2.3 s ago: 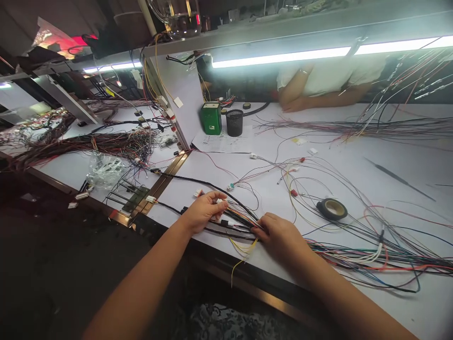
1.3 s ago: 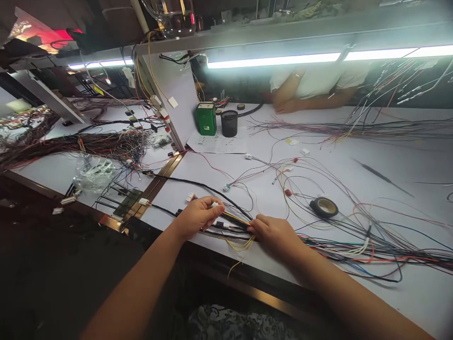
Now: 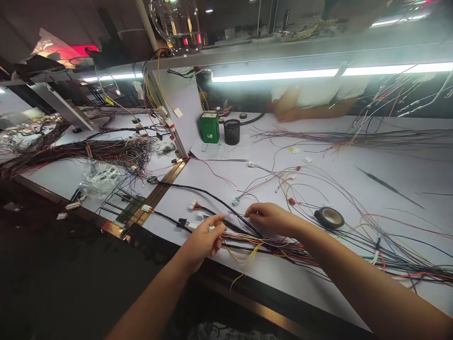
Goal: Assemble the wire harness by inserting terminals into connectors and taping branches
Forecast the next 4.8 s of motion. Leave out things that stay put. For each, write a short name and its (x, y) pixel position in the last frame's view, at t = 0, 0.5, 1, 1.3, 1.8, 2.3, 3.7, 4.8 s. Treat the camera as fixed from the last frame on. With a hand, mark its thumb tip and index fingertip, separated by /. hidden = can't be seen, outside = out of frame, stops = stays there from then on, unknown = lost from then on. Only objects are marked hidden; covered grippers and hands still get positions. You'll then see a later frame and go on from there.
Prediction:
multicolored wire harness with black taped branches: (262, 243) (263, 246) (263, 243) (260, 240) (259, 240) (262, 244) (260, 247) (252, 255)
left hand: (225, 225)/(225, 220) (230, 214)/(224, 217) (220, 221)/(222, 231) (221, 225)/(224, 231) (216, 223)/(222, 229) (219, 220)/(224, 224) (218, 218)/(228, 226) (234, 231)/(229, 232)
right hand: (253, 216)/(246, 219) (238, 224)/(236, 227) (241, 216)/(236, 215) (211, 198)/(212, 200) (300, 189)/(294, 191) (326, 213)/(316, 212) (256, 236)/(247, 221) (237, 236)/(231, 236)

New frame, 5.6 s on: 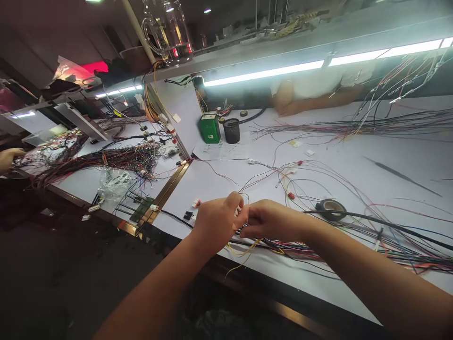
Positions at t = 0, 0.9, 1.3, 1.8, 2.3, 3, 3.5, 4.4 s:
black tape roll: (331, 210) (331, 210) (331, 210) (331, 210) (331, 210) (328, 208) (260, 214) (262, 210)
left hand: (245, 208)/(240, 208) (243, 205)/(236, 206) (242, 194)/(235, 200) (243, 213)/(248, 212) (252, 215)/(256, 216) (253, 211)/(254, 215) (257, 211)/(260, 207) (257, 214)/(260, 204)
right hand: (242, 232)/(245, 233) (247, 222)/(251, 234) (248, 223)/(251, 235) (250, 216)/(253, 229) (251, 219)/(250, 211) (328, 215)/(330, 217) (264, 221)/(257, 221) (257, 209)/(249, 208)

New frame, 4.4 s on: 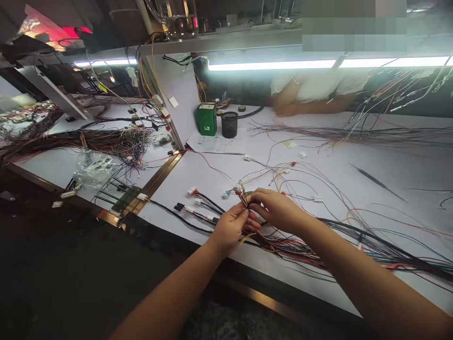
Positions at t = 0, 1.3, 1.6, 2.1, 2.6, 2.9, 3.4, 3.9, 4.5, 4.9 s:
black tape roll: (256, 207) (239, 225) (241, 225) (248, 209) (267, 218) (256, 215) (253, 226) (265, 210) (249, 232) (244, 231)
left hand: (252, 210)/(255, 201) (238, 202)/(241, 203) (239, 202)/(243, 200) (249, 208)/(256, 210) (244, 200)/(250, 203) (265, 207)/(269, 212) (262, 203)/(260, 212) (261, 222)/(266, 223) (272, 218)/(265, 219) (259, 204)/(253, 212)
right hand: (252, 205)/(244, 204) (250, 222)/(245, 211) (249, 224)/(233, 208) (247, 209)/(243, 194) (265, 218)/(262, 205) (250, 211)/(248, 198) (258, 223)/(252, 216) (270, 209)/(258, 199) (268, 222)/(265, 220) (261, 242)/(253, 239)

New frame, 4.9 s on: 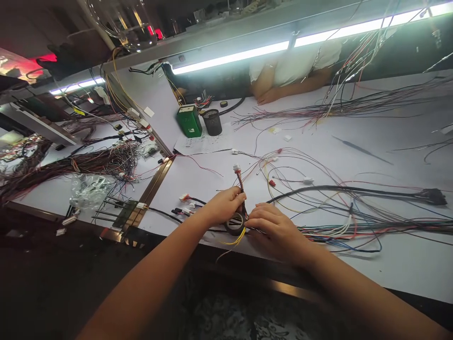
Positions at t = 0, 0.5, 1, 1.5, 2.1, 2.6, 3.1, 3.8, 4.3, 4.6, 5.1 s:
multicolored wire harness with black taped branches: (249, 228) (253, 229) (249, 228) (251, 232) (252, 235) (256, 231) (252, 225) (254, 229) (252, 239) (251, 237) (250, 234)
black tape roll: (235, 223) (242, 228) (237, 227) (246, 234) (259, 224) (246, 213) (248, 220) (251, 233) (261, 224) (258, 226) (280, 212)
left hand: (246, 195)/(243, 204) (246, 200)/(243, 207) (247, 203)/(248, 206) (246, 205)/(245, 212) (247, 224)/(250, 224) (246, 238)/(256, 245) (254, 220)/(253, 222) (256, 217)/(252, 221) (252, 226)/(248, 225) (250, 228)/(243, 224) (246, 224)/(242, 222)
right hand: (253, 230)/(244, 229) (257, 230)/(246, 210) (248, 232)/(247, 238) (256, 239)/(243, 227) (264, 223)/(252, 216) (237, 209)/(239, 209) (257, 238)/(247, 233) (262, 236)/(251, 224) (266, 234)/(253, 219) (253, 224)/(252, 227) (248, 257)/(256, 269)

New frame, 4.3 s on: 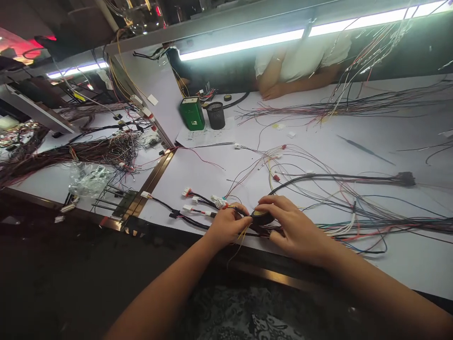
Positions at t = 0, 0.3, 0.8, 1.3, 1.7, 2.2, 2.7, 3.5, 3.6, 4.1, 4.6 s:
multicolored wire harness with black taped branches: (253, 230) (252, 229) (251, 226) (248, 224) (249, 223) (249, 225) (248, 224) (249, 226) (248, 225) (242, 228) (248, 227)
black tape roll: (263, 216) (260, 218) (283, 206) (306, 193) (324, 182) stops
left hand: (254, 218)/(249, 217) (251, 220)/(245, 216) (247, 216)/(243, 214) (235, 204)/(237, 210) (243, 222)/(250, 221) (246, 222)/(245, 223) (240, 220)/(242, 217) (238, 221)/(243, 218) (240, 225)/(244, 218) (242, 223)/(243, 215) (241, 223)/(240, 226)
right hand: (267, 226)/(255, 211) (254, 217)/(253, 219) (249, 247)/(257, 259) (300, 181)/(287, 172) (256, 224)/(250, 226) (255, 229)/(250, 224) (256, 227)/(253, 226) (284, 184)/(285, 182) (290, 179)/(288, 173) (261, 193)/(253, 196) (302, 181)/(296, 184)

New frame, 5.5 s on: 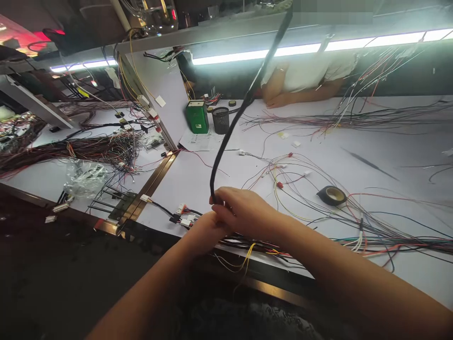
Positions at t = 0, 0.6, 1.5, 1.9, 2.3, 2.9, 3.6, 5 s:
multicolored wire harness with black taped branches: (253, 244) (250, 244) (255, 239) (253, 233) (252, 233) (254, 232) (253, 232) (248, 237)
teal connector with thin wires: (229, 205) (229, 205) (229, 205) (229, 205) (229, 205) (229, 205) (224, 217) (207, 212)
left hand: (235, 224)/(234, 231) (256, 209)/(265, 191) (250, 221)/(247, 226) (239, 222)/(243, 227) (247, 246)/(243, 228) (235, 230)/(239, 229) (227, 221)/(226, 216) (205, 212)/(206, 209)
right hand: (214, 207)/(215, 208) (251, 232)/(247, 215) (253, 226)/(251, 219) (250, 208)/(249, 202) (261, 214)/(261, 203) (261, 238)/(252, 233) (257, 230)/(258, 236) (228, 217)/(228, 222)

